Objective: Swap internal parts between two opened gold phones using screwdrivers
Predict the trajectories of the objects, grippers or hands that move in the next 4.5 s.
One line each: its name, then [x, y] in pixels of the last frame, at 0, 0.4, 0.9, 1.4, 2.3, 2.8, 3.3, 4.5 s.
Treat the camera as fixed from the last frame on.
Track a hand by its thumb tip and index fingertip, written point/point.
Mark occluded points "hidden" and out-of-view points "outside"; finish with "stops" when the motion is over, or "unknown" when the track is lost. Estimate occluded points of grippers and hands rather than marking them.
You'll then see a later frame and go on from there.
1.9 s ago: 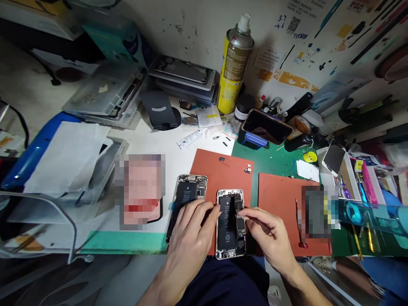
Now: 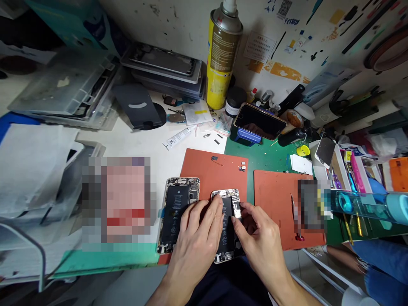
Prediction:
left hand: [213, 219]/[225, 202] [216, 218]/[224, 200] [218, 217]/[223, 201] [219, 218]/[223, 200] [228, 219]/[225, 199] [234, 228]/[229, 200] [235, 228]/[230, 200] [231, 235]/[239, 225]
right hand: [236, 216]/[236, 206] [234, 220]/[235, 211] [237, 217]/[236, 206] [251, 224]/[245, 217] [243, 232]/[243, 220] [248, 235]/[243, 226] [244, 243]/[236, 232] [245, 224]/[242, 229]

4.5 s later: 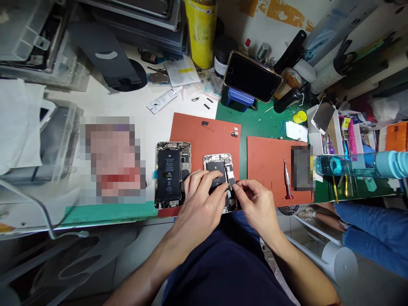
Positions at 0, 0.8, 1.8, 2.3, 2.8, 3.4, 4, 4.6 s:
left hand: [222, 193]/[230, 185] [225, 192]/[228, 190] [215, 192]/[227, 190] [215, 203]/[233, 196] [215, 203]/[232, 196] [215, 204]/[229, 200] [214, 204]/[232, 197] [216, 203]/[232, 196]
right hand: [236, 184]/[234, 190] [235, 186]/[234, 190] [247, 192]/[244, 196] [240, 190]/[235, 192] [228, 182]/[232, 182] [225, 182]/[229, 186] [228, 181]/[230, 183] [229, 180]/[230, 183]

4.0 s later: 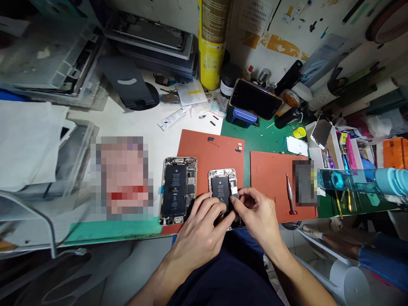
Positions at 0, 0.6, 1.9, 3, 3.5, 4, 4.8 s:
left hand: [219, 220]/[237, 213] [221, 219]/[237, 212] [220, 218]/[233, 215] [222, 216]/[236, 206] [221, 217]/[238, 207] [220, 218]/[236, 209] [217, 215]/[233, 205]
right hand: [233, 196]/[235, 198] [234, 195]/[235, 198] [237, 208]/[235, 212] [243, 211]/[235, 209] [240, 203]/[239, 202] [240, 203]/[234, 204] [248, 208]/[236, 204]

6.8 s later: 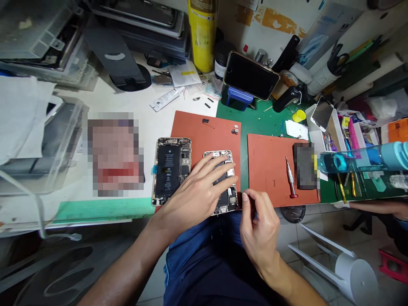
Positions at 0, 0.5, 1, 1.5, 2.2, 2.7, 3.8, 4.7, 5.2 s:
silver screwdriver with red cap: [290, 178] [290, 178] [289, 176] [285, 182] [288, 186] [308, 190] [325, 213] [255, 207] [251, 206]
left hand: [216, 186]/[238, 180] [195, 211]/[208, 204] [203, 221]/[214, 217] [220, 207]/[232, 200] [281, 168]/[272, 174] [261, 164]/[259, 167] [276, 154]/[276, 157] [221, 225]/[232, 217] [219, 223]/[231, 213]
right hand: [247, 198]/[240, 195] [214, 211]/[233, 195] [296, 184]/[291, 185] [300, 194]/[293, 192] [308, 198]/[299, 197] [309, 190]/[308, 191] [322, 211]/[348, 206] [249, 207]/[255, 198] [245, 206]/[248, 199]

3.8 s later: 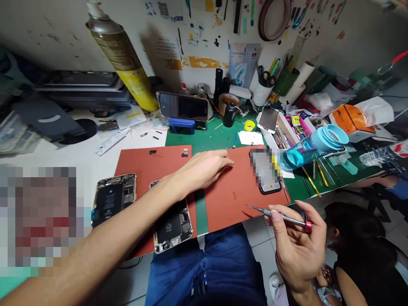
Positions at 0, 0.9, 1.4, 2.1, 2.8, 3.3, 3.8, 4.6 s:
silver screwdriver with red cap: [280, 217] [188, 235] [183, 235] [180, 234] [180, 229] [195, 229] [203, 223] [185, 236]
left hand: [225, 167]/[231, 169] [163, 266]/[180, 251] [163, 263]/[179, 246] [159, 267]/[180, 246] [159, 266]/[180, 246] [162, 264]/[180, 246] [169, 258]/[182, 244] [164, 262]/[180, 246]
right hand: [273, 215]/[295, 202] [188, 235]/[180, 223] [180, 235]/[173, 226] [172, 234]/[165, 235] [172, 234]/[163, 235] [190, 232]/[180, 229] [197, 227]/[195, 220] [177, 244]/[159, 242]

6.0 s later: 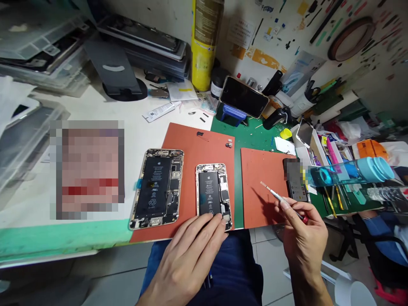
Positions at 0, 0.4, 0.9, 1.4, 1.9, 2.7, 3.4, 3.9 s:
silver screwdriver with red cap: [282, 201] [285, 184] [282, 192] stops
metal tweezers: hidden hidden [308, 195] [310, 200] [333, 199] [261, 218] [261, 208] [260, 208]
left hand: [217, 238]/[226, 225] [212, 230]/[220, 218] unknown
right hand: [283, 203]/[293, 209] [286, 192]/[284, 192] [314, 200]/[308, 199] [308, 201]/[306, 205] [323, 211]/[329, 215] [242, 219]/[243, 211] [248, 206]/[248, 206] [248, 207]/[248, 207]

